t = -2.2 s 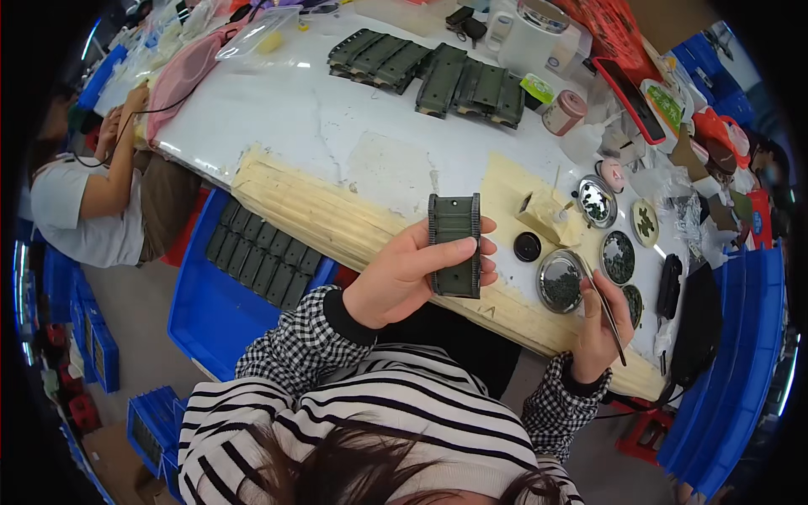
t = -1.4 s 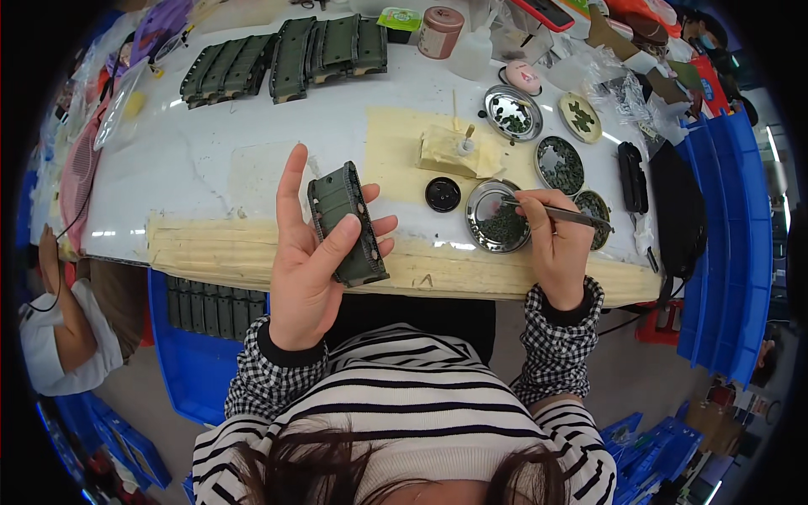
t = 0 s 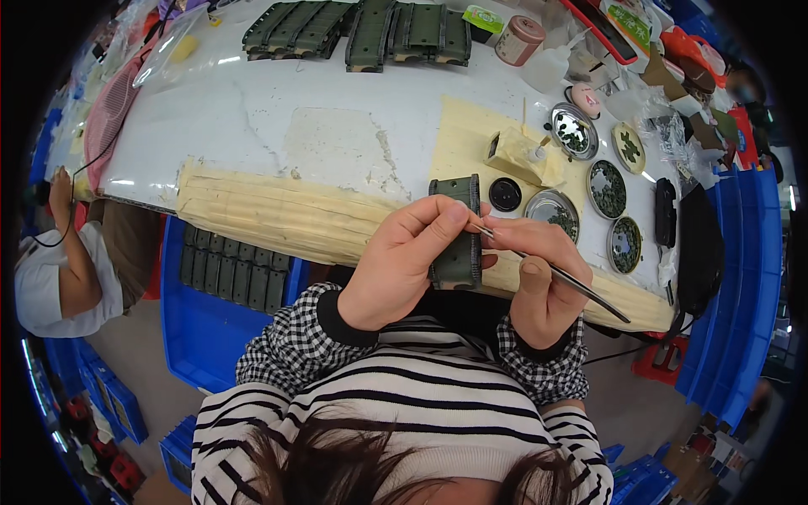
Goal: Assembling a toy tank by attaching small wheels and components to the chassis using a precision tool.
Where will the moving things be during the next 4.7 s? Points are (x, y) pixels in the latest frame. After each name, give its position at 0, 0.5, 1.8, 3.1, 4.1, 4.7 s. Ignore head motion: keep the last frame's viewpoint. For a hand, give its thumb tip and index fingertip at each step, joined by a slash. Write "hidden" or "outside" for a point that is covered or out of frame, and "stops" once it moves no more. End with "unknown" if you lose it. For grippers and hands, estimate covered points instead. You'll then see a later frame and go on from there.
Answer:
green camouflage toy tank chassis: (456, 232) (453, 232) (417, 211) (412, 219) stops
metal tweezers: (555, 271) (551, 273) (585, 239) (555, 277) (545, 279) (537, 286)
left hand: (453, 205)/(475, 228) (448, 206)/(473, 227) (431, 225)/(401, 147) (413, 204)/(420, 179) stops
right hand: (507, 254)/(499, 232) (505, 250)/(494, 231) (553, 211)/(538, 207) (517, 263)/(494, 246) (512, 267)/(490, 246) (493, 262)/(486, 250)

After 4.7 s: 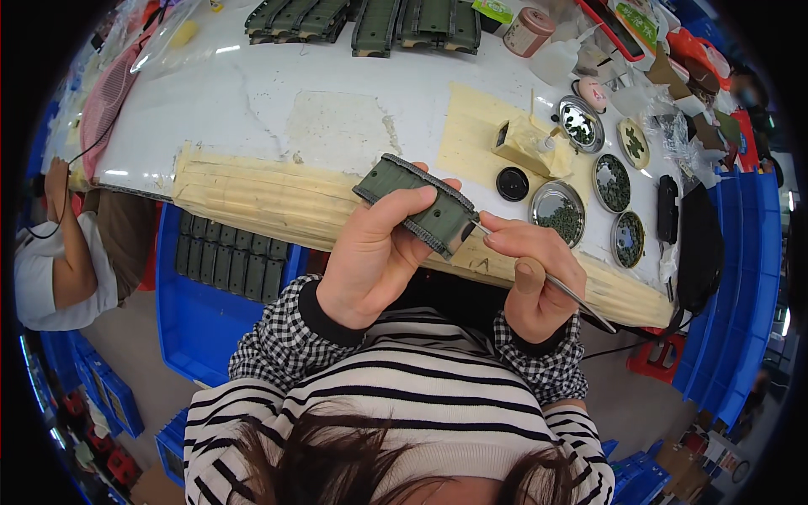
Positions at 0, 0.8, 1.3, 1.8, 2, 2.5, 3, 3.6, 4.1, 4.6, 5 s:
green camouflage toy tank chassis: (415, 206) (414, 208) (413, 211) (418, 215) (420, 211) (440, 215) (458, 225) (493, 259) (481, 241) (478, 236) (478, 233)
metal tweezers: (547, 276) (534, 299) (535, 304) (542, 308) (618, 262) (612, 237) (611, 235) (588, 269) (584, 268) (584, 262) (585, 241)
left hand: (422, 190)/(426, 167) (413, 192)/(425, 168) (413, 195)/(427, 173) (419, 204)/(435, 179) (426, 210)/(435, 172) (450, 215)/(431, 148) (438, 189)/(458, 208) (476, 211)/(490, 245) (475, 216)/(486, 235) (475, 220)/(488, 237) (476, 213)/(491, 205)
right hand: (503, 251)/(496, 239) (481, 284)/(486, 254) (481, 288)/(482, 264) (489, 295)/(491, 272) (603, 238)/(582, 227) (587, 213)/(578, 208) (586, 211)/(577, 205) (563, 256)/(530, 239) (556, 246)/(523, 232) (558, 242)/(522, 230) (587, 224)/(535, 218)

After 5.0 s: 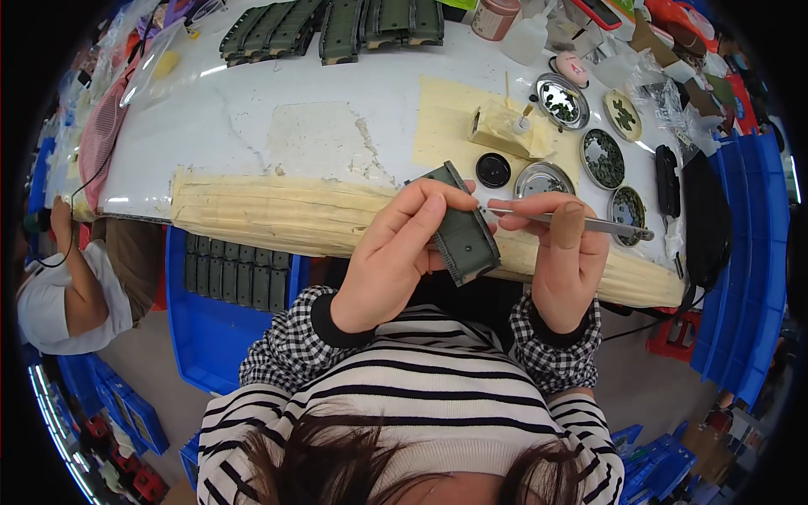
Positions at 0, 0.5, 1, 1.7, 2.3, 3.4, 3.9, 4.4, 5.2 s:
green camouflage toy tank chassis: (456, 225) (418, 199) (414, 186) (421, 187) (420, 186) (419, 187) (418, 186) (428, 164) (447, 180)
metal tweezers: (568, 221) (560, 200) (559, 270) (528, 272) (513, 291) (515, 297) (516, 288) (536, 230) (529, 225)
tiny dark green wheel: (480, 208) (496, 174) (471, 219) (443, 223) (438, 224) (439, 230) (437, 232) hidden hidden
left hand: (451, 205)/(467, 195) (409, 189)/(402, 137) (399, 172)/(400, 134) (409, 175)/(403, 137) (408, 180)/(399, 131) (410, 182)/(393, 127) (411, 181)/(397, 126) (387, 138)/(431, 111) (404, 153)/(431, 211)
right hand: (567, 202)/(514, 203) (522, 180)/(512, 174) (546, 256)/(506, 232) (487, 255)/(470, 230) (466, 273)/(462, 241) (469, 276)/(463, 246) (487, 282)/(468, 239) (479, 217)/(509, 178) (452, 190)/(475, 148)

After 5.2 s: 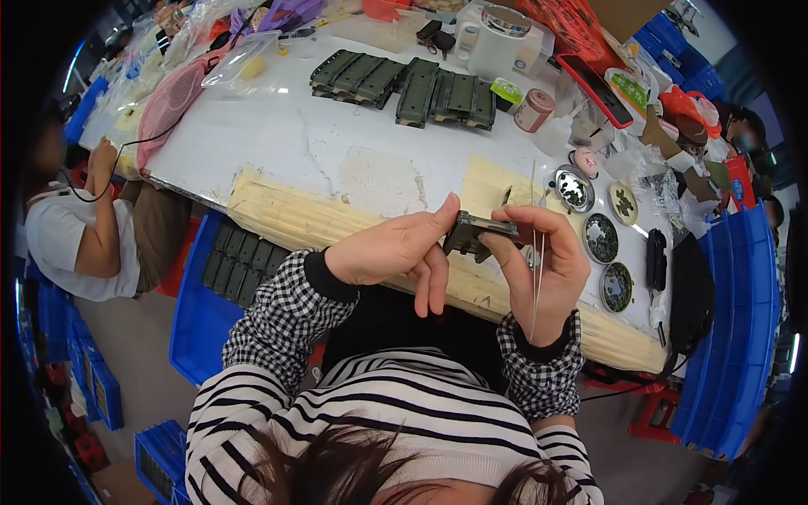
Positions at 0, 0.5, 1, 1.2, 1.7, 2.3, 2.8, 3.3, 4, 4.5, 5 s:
green camouflage toy tank chassis: (482, 234) (450, 307) (446, 261) (445, 253) (451, 251) (459, 257) (457, 261) (457, 271) (458, 264) (466, 267) (468, 270)
metal tweezers: (538, 271) (597, 307) (620, 244) (619, 245) (617, 261) (612, 293) (558, 282) (527, 314) (540, 294) (509, 302) (498, 327)
left hand: (458, 207)/(461, 259) (434, 369)/(489, 293) (443, 233)/(467, 237) (452, 237)/(459, 227) (457, 248)/(459, 227) (468, 251)/(469, 230) (463, 264)/(464, 234) (462, 254)/(478, 266) (463, 272)/(447, 192) (466, 282)/(448, 194) (467, 284)/(449, 196)
right hand: (487, 240)/(508, 212) (573, 271)/(570, 246) (603, 237)/(609, 234) (605, 236)/(610, 235) (610, 235)/(614, 233) (562, 265)/(565, 253) (505, 251)/(507, 232) (480, 272)/(482, 258) (511, 253)/(519, 241) (504, 247)/(506, 233) (503, 278)/(507, 245)

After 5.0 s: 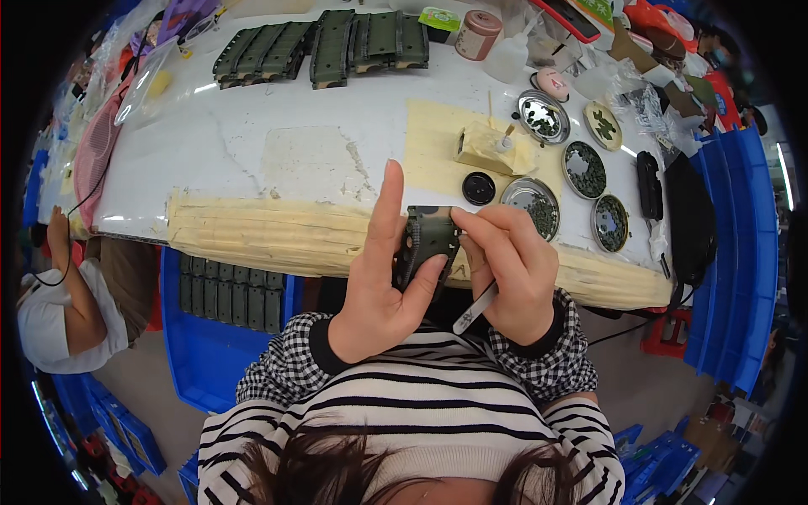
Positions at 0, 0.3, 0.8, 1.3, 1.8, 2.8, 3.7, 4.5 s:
green camouflage toy tank chassis: (428, 249) (425, 242) (428, 248) (433, 251) (433, 243) (442, 244) (416, 248) (416, 264)
metal tweezers: (477, 307) (635, 233) (630, 233) (467, 322) (497, 298) (471, 305) (537, 160) (574, 177)
glue needle with wooden handle: (508, 131) (508, 131) (508, 131) (508, 131) (508, 131) (508, 131) (513, 130) (530, 135)
left hand: (433, 261)/(381, 166) (434, 243)/(379, 151) (439, 259)/(445, 234) (431, 245)/(438, 260) (436, 253)/(408, 176) (436, 267)/(406, 170) (399, 200)/(438, 193) (401, 207)/(440, 220)
right hand: (474, 244)/(470, 209) (620, 218)/(624, 213) (611, 225)/(618, 220) (451, 266)/(459, 248) (469, 229)/(475, 216) (469, 233)/(462, 209) (520, 143)/(519, 122) (540, 136)/(543, 132)

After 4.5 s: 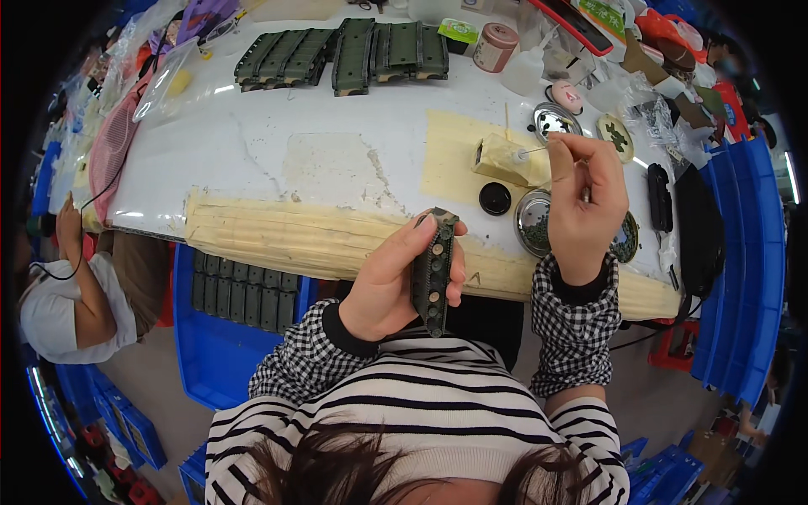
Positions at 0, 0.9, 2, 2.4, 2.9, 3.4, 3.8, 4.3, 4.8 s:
green camouflage toy tank chassis: (433, 270) (432, 252) (431, 278) (438, 285) (437, 286) (434, 246) (448, 259) (445, 255) (442, 251)
metal tweezers: (587, 189) (513, 313) (559, 269) (577, 249) (569, 251) (571, 256) (572, 260) (562, 256) (594, 205)
glue needle with wooden handle: (545, 148) hidden hidden (515, 210) (508, 210) (504, 214) (500, 218) (492, 214) (549, 152)
left hand: (421, 214)/(458, 228) (448, 253)/(442, 231) (421, 217)/(459, 237) (433, 215)/(483, 232) (431, 221)/(484, 235) (446, 254)/(433, 178) (440, 274)/(468, 203) unknown
right hand: (555, 149)/(558, 145) (496, 253)/(484, 229) (535, 149)/(536, 139) (531, 204)/(518, 197) (521, 205)/(508, 199) (539, 148)/(541, 140) (519, 206)/(512, 197) (507, 204)/(500, 200) (561, 148)/(562, 144)

